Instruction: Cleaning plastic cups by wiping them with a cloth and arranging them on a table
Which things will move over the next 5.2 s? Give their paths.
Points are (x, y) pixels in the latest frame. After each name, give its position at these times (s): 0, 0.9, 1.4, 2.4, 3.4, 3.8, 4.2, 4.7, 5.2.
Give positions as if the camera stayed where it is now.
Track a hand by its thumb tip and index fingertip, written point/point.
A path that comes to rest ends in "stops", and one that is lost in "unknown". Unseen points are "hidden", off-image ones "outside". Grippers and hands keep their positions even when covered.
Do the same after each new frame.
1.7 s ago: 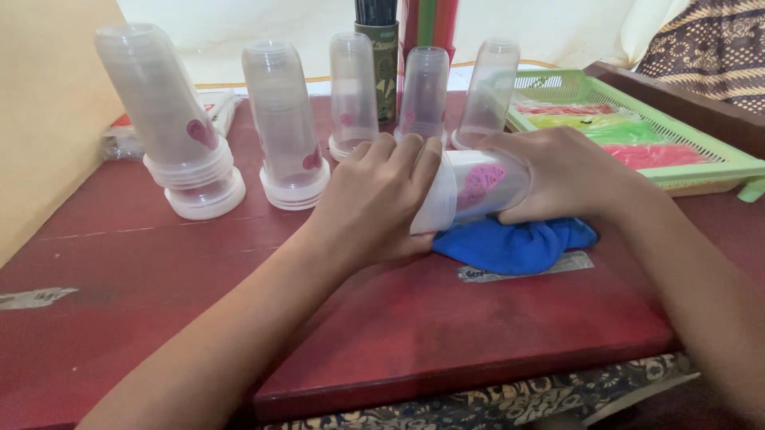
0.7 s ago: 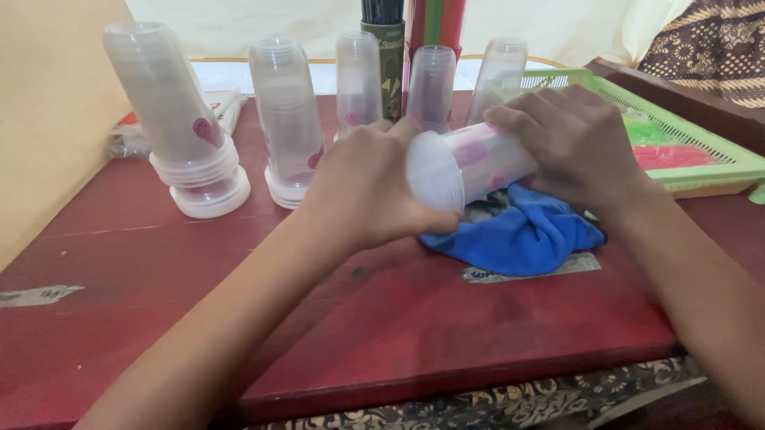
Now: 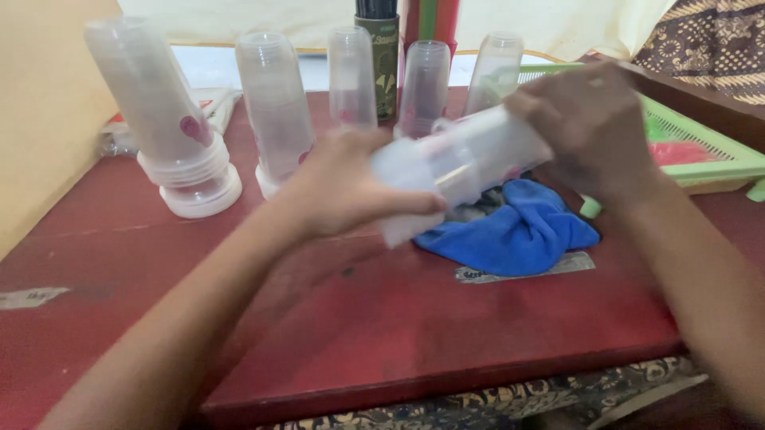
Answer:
tall stack of clear plastic cups: (448, 171) (384, 134) (385, 134) (406, 114) (341, 158) (321, 150) (296, 137) (282, 126) (282, 126)
single clear plastic cup with pink sticker: (508, 137) (542, 92) (519, 103) (499, 127) (492, 122) stops
left hand: (427, 215)/(405, 150) (417, 214)/(366, 168) (412, 212)/(361, 171) (438, 212)/(385, 125) (301, 212)/(286, 204) (276, 192)/(273, 194) (274, 215)/(273, 219) (371, 234)/(349, 234) (443, 263)/(470, 240)
right hand: (528, 133)/(520, 95) (518, 118)/(543, 86) (491, 147)/(528, 87) (469, 185)/(495, 99) (348, 269)/(347, 161) (325, 258)/(344, 186) (313, 228)/(327, 174) (379, 153)/(380, 103) (474, 131)/(532, 27)

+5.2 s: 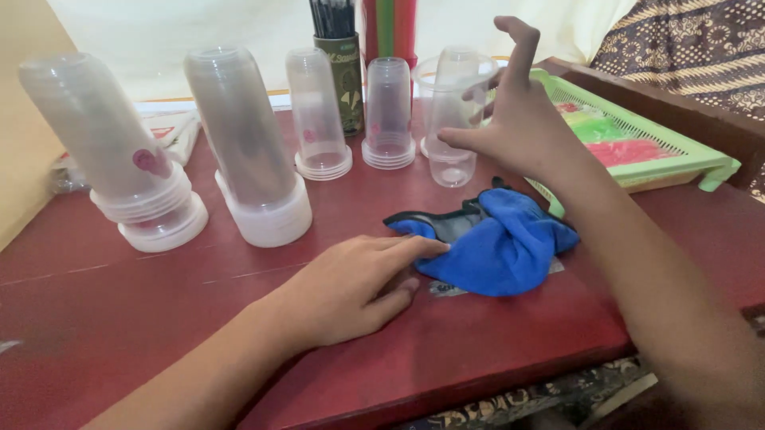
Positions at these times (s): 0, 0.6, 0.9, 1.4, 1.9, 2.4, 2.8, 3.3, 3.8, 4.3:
single clear plastic cup with pink sticker: (454, 122) (385, 118) (387, 122) (473, 131) (472, 131) (391, 159) (358, 139) (373, 162) (388, 176) (374, 172)
blue cloth: (490, 242) (490, 242) (490, 242) (490, 242) (490, 242) (490, 242) (472, 262) (492, 197) (468, 233) (475, 221)
left hand: (415, 278)/(442, 252) (382, 207)/(346, 141) (402, 222)/(353, 136) (410, 256)/(408, 200) (410, 269)/(419, 226) (399, 222)/(361, 154) (379, 203)/(342, 149) (384, 205)/(354, 165) (397, 217)/(379, 177) (384, 204)/(352, 171)
right hand: (442, 143)/(491, 41) (421, 147)/(402, 87) (405, 162)/(410, 75) (468, 163)/(498, 122) (466, 161)/(495, 120) (418, 203)/(400, 140) (406, 269)/(389, 219) (427, 131)/(457, 118) (413, 190)/(412, 168) (454, 154)/(445, 138)

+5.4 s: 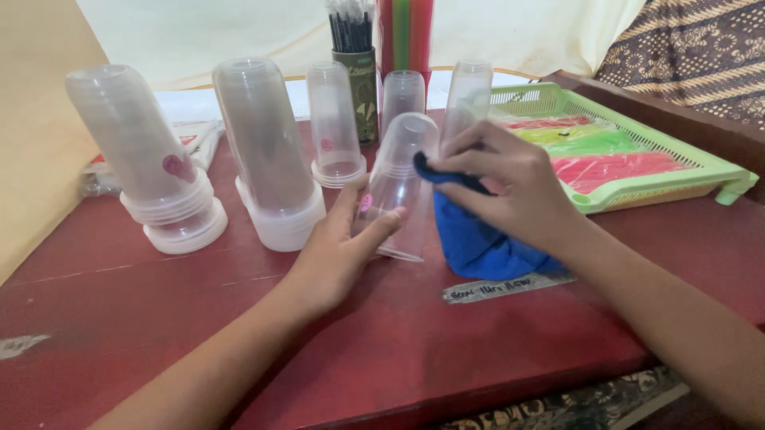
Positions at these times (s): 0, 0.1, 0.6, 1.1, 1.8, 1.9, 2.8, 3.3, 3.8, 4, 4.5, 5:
single clear plastic cup with pink sticker: (396, 188) (388, 183) (398, 183) (415, 192) (409, 193) (405, 183) (399, 169) (394, 162) (398, 147) (398, 145) (384, 153) (387, 168)
blue cloth: (480, 233) (478, 244) (476, 250) (488, 221) (470, 249) (470, 254) (479, 248) (482, 246) (482, 247) (480, 249) (478, 247) (469, 249)
left hand: (397, 211)/(377, 178) (378, 195)/(361, 172) (418, 233)/(379, 170) (431, 272)/(397, 171) (426, 257)/(387, 169) (425, 257)/(381, 164) (408, 222)/(366, 157) (390, 206)/(361, 152) (399, 201)/(367, 134) (408, 207)/(367, 130) (410, 215)/(354, 141) (411, 225)/(372, 163)
right hand: (436, 188)/(433, 167) (422, 223)/(414, 204) (419, 226)/(416, 213) (465, 149)/(466, 133) (428, 222)/(403, 207) (424, 239)/(396, 224) (436, 233)/(419, 218) (444, 228)/(441, 211) (438, 232)/(443, 224) (434, 228)/(446, 223) (437, 220)/(439, 213) (429, 239)/(419, 217)

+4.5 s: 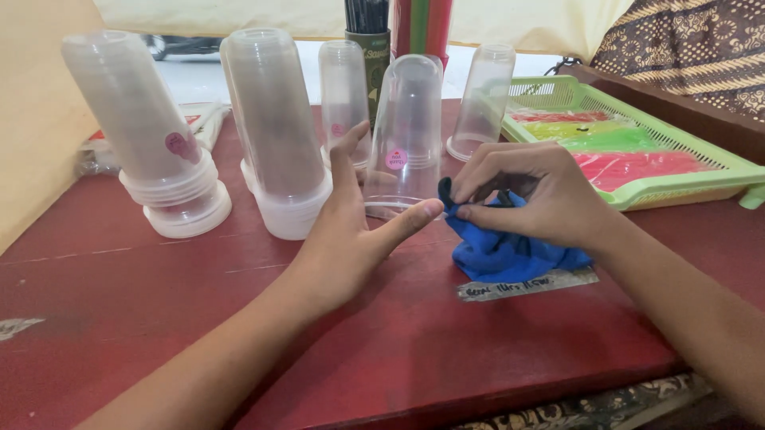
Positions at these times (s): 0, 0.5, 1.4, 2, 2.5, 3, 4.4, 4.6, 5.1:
single clear plastic cup with pink sticker: (406, 137) (407, 155) (409, 161) (410, 162) (413, 160) (411, 154) (424, 161) (421, 157) (415, 151)
left hand: (434, 205)/(372, 124) (432, 217)/(389, 150) (428, 209)/(393, 155) (415, 196)/(378, 151) (417, 196)/(379, 148) (418, 196)/(377, 145) (445, 226)/(402, 153) (440, 220)/(395, 150) (427, 203)/(386, 147)
right hand: (457, 213)/(460, 205) (449, 232)/(439, 208) (436, 224)/(440, 208) (466, 213)/(457, 203) (449, 224)/(453, 199) (455, 219)/(463, 204) (460, 228)/(451, 198) (463, 225)/(456, 205) (473, 217)/(467, 211)

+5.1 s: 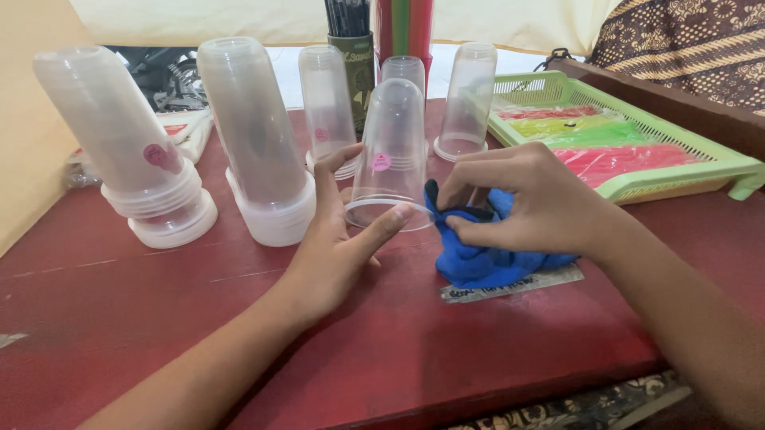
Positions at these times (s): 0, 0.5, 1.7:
left hand: (404, 208)/(364, 151) (397, 203)/(360, 146) (422, 237)/(371, 161)
right hand: (452, 220)/(445, 214) (440, 213)/(437, 208) (431, 229)/(420, 221)

